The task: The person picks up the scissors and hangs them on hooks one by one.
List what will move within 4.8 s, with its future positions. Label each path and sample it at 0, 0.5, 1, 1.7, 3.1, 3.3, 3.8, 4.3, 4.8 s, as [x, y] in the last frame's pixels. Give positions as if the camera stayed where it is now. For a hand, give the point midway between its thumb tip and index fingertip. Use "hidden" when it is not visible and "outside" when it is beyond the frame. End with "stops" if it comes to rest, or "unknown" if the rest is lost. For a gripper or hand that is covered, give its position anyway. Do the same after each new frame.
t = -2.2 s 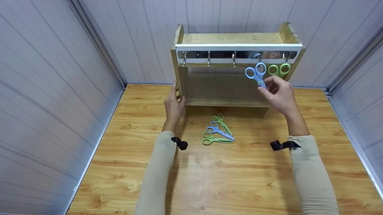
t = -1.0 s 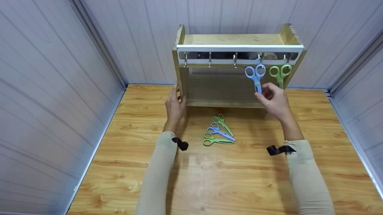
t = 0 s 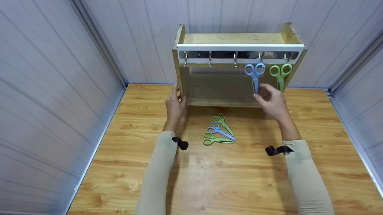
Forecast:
right hand: [254, 90] [253, 90] [254, 91] [251, 97] [241, 110] [239, 111] [236, 114] [232, 114] [230, 116]

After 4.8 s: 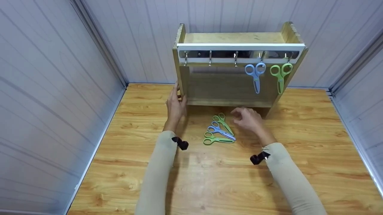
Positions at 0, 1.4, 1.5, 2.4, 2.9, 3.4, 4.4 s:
right hand: [230, 116] [224, 123] [224, 123] [223, 124] [224, 125] stops

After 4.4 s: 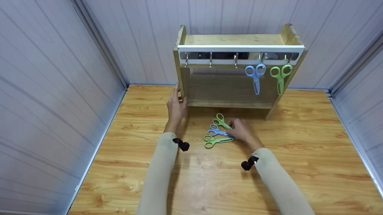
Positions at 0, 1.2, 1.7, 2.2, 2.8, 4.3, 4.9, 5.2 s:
green scissors: [223, 123] [222, 124] [222, 123] [222, 122] [223, 120] [222, 116] [223, 112] [223, 111]
right hand: [226, 128] [225, 128] [225, 127] [225, 126] [227, 124] [228, 120] [228, 117] [228, 116]

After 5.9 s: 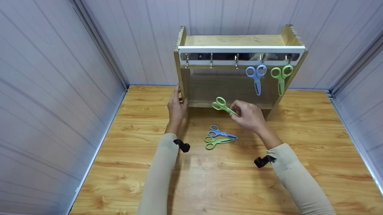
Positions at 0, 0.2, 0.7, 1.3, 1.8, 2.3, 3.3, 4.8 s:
green scissors: [224, 107] [225, 105] [227, 103] [230, 96] [231, 92] [233, 89] [234, 82] [235, 80]
right hand: [230, 112] [230, 109] [232, 107] [235, 101] [237, 97] [238, 94] [237, 88] [237, 88]

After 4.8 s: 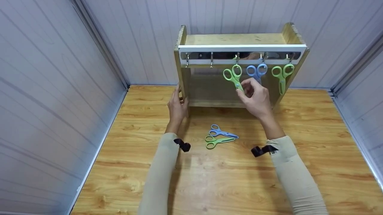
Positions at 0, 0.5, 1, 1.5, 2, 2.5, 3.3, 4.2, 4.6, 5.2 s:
right hand: [238, 87] [236, 89] [236, 92] [234, 94] [233, 93] [234, 94] [234, 100] [229, 109] [227, 114] [224, 120]

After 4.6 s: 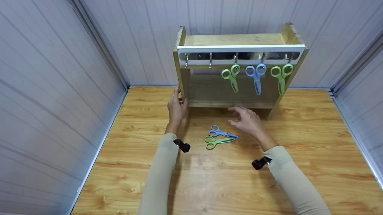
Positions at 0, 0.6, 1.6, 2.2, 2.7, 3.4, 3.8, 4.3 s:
right hand: [227, 115] [224, 121] [225, 130] [226, 132] stops

